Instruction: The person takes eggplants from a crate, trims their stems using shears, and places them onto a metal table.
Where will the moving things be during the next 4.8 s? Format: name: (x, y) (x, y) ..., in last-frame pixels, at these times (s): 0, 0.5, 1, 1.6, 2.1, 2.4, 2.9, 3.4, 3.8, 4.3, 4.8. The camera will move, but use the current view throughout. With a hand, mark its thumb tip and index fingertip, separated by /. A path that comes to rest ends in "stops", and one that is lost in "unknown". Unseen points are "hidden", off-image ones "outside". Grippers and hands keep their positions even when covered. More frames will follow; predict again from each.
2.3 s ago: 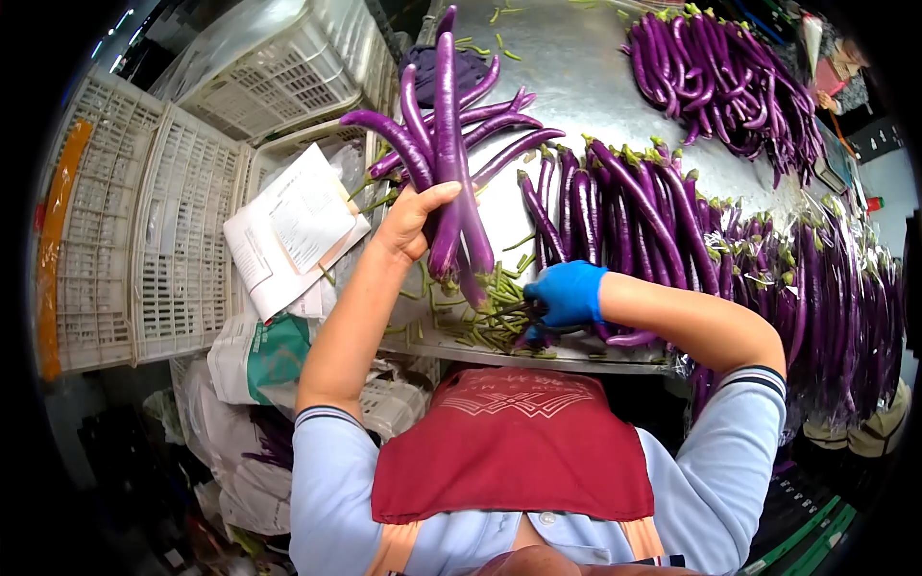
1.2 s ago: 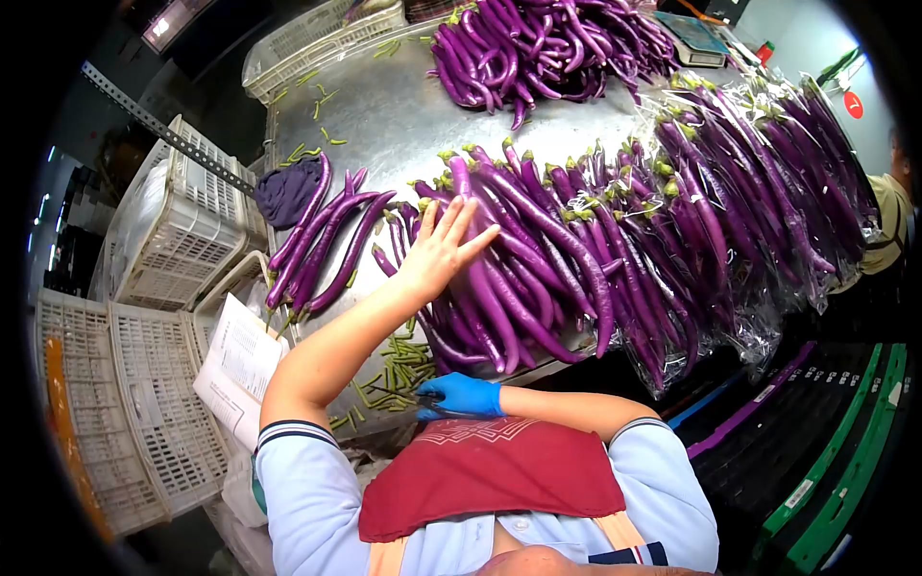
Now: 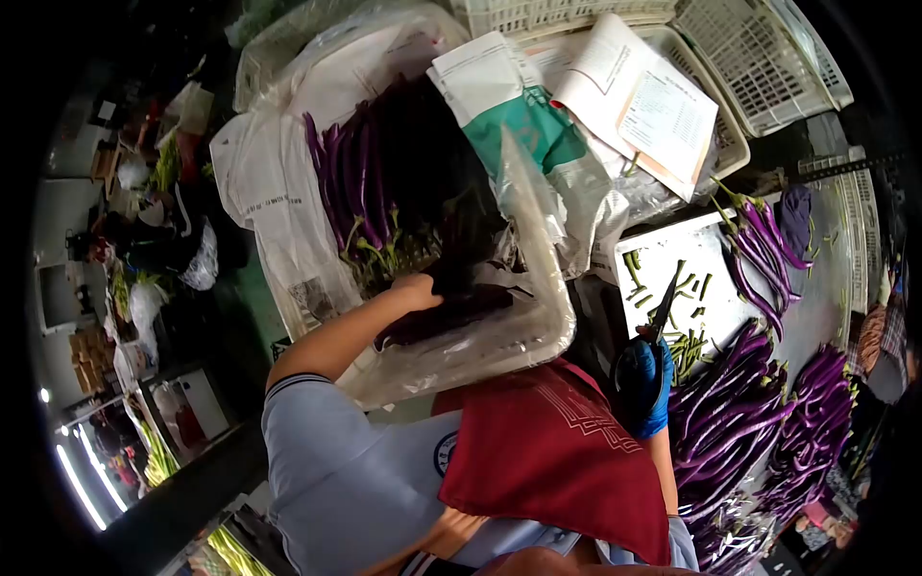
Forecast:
black shears: (663, 310) (636, 293) (634, 307) (628, 310) (628, 317) (622, 313) (627, 315) (633, 316) (658, 314) (731, 320) (759, 390)
bunch of long purple eggplants: (454, 307) (456, 299) (454, 298) (442, 303) (451, 307) (454, 307) (452, 313) (411, 307) (362, 310) (610, 289) (765, 358)
left hand: (441, 300)/(427, 291) (447, 321)/(448, 281) (444, 310)/(444, 288) (435, 305)/(430, 307) (438, 311)/(443, 287) (453, 328)/(452, 296) (441, 342)/(455, 326) (393, 314)/(417, 323) (328, 357)/(346, 315) (573, 266)/(633, 257) (747, 335)/(780, 327)
right hand: (638, 347)/(637, 334) (617, 323)/(617, 313) (615, 331)/(615, 323) (611, 331)/(610, 322) (608, 339)/(610, 329) (600, 337)/(603, 326) (606, 338)/(608, 329) (612, 334)/(616, 324) (635, 334)/(635, 325) (719, 356)/(703, 323) (748, 397)/(748, 365)

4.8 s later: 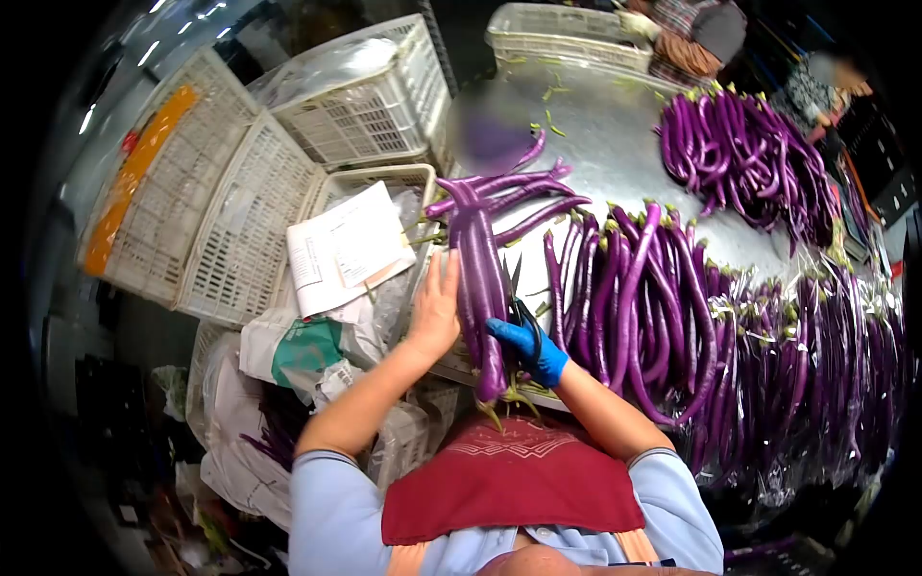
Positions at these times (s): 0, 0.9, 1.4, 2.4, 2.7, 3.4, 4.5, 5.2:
black shears: (516, 295) (526, 290) (527, 300) (569, 283) (562, 277) hidden (458, 288) (499, 268)
bunch of long purple eggplants: (480, 281) (487, 278) (484, 279) (427, 237) (420, 235) (170, 392) (400, 258) (448, 270)
left hand: (456, 292)/(458, 253) (482, 288)/(494, 286) (487, 296)/(496, 286) (432, 269)/(441, 246) (430, 264)/(437, 246) (161, 388)/(163, 385) (395, 282)/(401, 266) (441, 288)/(462, 272)
right hand: (491, 322)/(483, 301) (507, 299)/(512, 286) (504, 315)/(507, 300) (542, 288)/(549, 270) (536, 289)/(545, 267) (448, 307)/(450, 288) (438, 309)/(444, 279) (484, 300)/(482, 270)

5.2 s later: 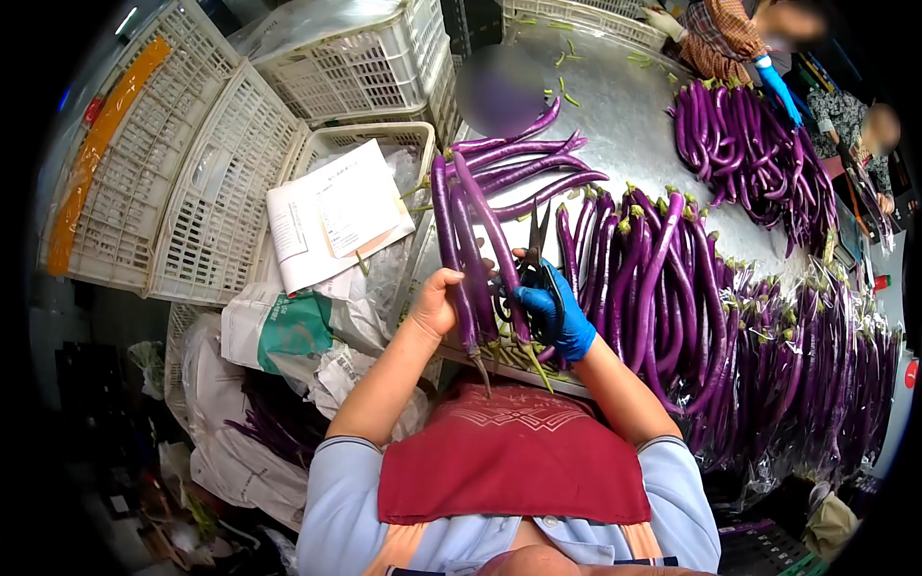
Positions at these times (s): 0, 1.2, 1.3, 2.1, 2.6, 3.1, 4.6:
black shears: (534, 255) (523, 287) (530, 284) (539, 281) (543, 334) (535, 329) (521, 354)
bunch of long purple eggplants: (473, 252) (485, 235) (484, 236) (472, 240) (449, 217) (478, 215) (662, 201)
left hand: (463, 271)/(484, 253) (488, 259)/(489, 234) (491, 252)/(485, 231) (472, 257)/(477, 228) (454, 218)/(461, 217) (497, 222)/(492, 214) (618, 247)/(626, 206)
right hand: (519, 290)/(512, 254) (504, 319)/(511, 278) (508, 318)/(514, 282) (517, 304)/(531, 266) (538, 355)/(536, 330) (536, 352)/(544, 339) (514, 370)/(516, 359)

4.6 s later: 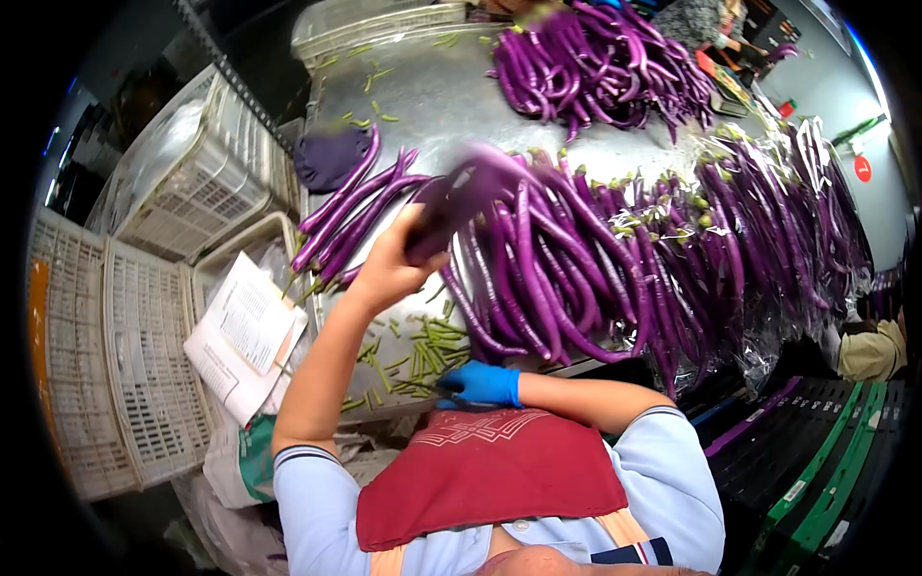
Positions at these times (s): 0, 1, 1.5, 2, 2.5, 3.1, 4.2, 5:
black shears: (441, 387) (423, 374) (358, 413) (336, 440) (351, 430) (345, 439) (339, 427) (339, 364)
bunch of long purple eggplants: (458, 199) (571, 257) hidden hidden hidden hidden hidden hidden
long purple eggplant: hidden hidden hidden hidden (361, 513) (309, 548) outside (335, 398)
long purple eggplant: hidden hidden hidden hidden hidden hidden outside (293, 367)
left hand: (451, 261)/(438, 218) (413, 272)/(451, 238) (352, 532)/(352, 528) (393, 486)/(363, 483) (372, 522)/(358, 509) (329, 554)/(324, 550) outside (321, 380)/(281, 360)
right hand: (440, 407)/(441, 393) (428, 397)/(425, 392) (370, 432)/(365, 426) (354, 459)/(349, 452) (369, 451)/(366, 445) (361, 457)/(356, 449) (351, 445)/(347, 440) (355, 403)/(340, 389)

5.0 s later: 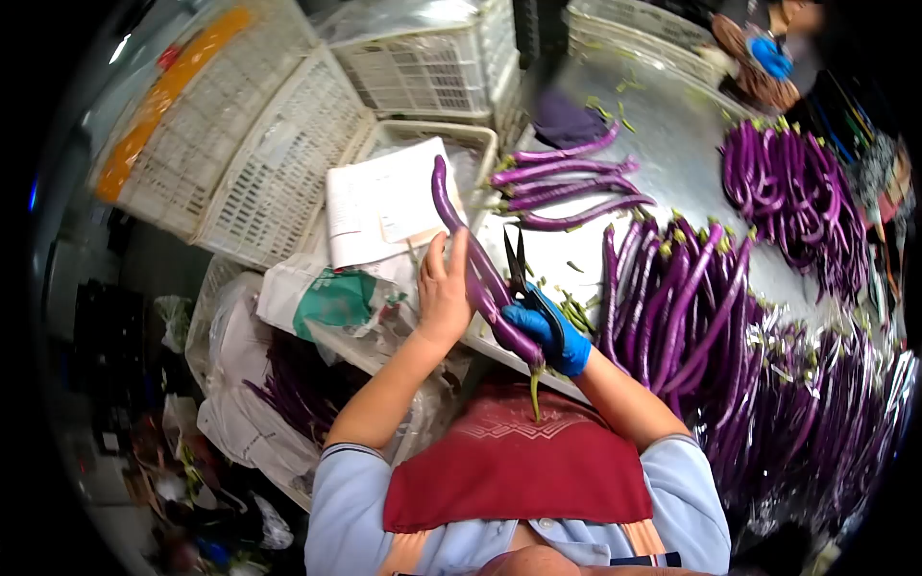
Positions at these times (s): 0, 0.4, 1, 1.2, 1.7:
black shears: (517, 271) (572, 278) (636, 298) (644, 301) (662, 302)
long purple eggplant: (483, 295) (525, 301) (510, 206) (528, 197) (584, 153)
long purple eggplant: (468, 245) (532, 242) (617, 225) (627, 240) (650, 230)
left hand: (473, 275)/(461, 232) (508, 278)/(520, 272) (519, 247)/(517, 223) (534, 235)/(524, 206) (565, 167)/(566, 154)
right hand: (510, 309)/(494, 292) (555, 309)/(551, 284) (615, 309)/(623, 285) (623, 309)/(633, 285) (642, 305)/(653, 285)

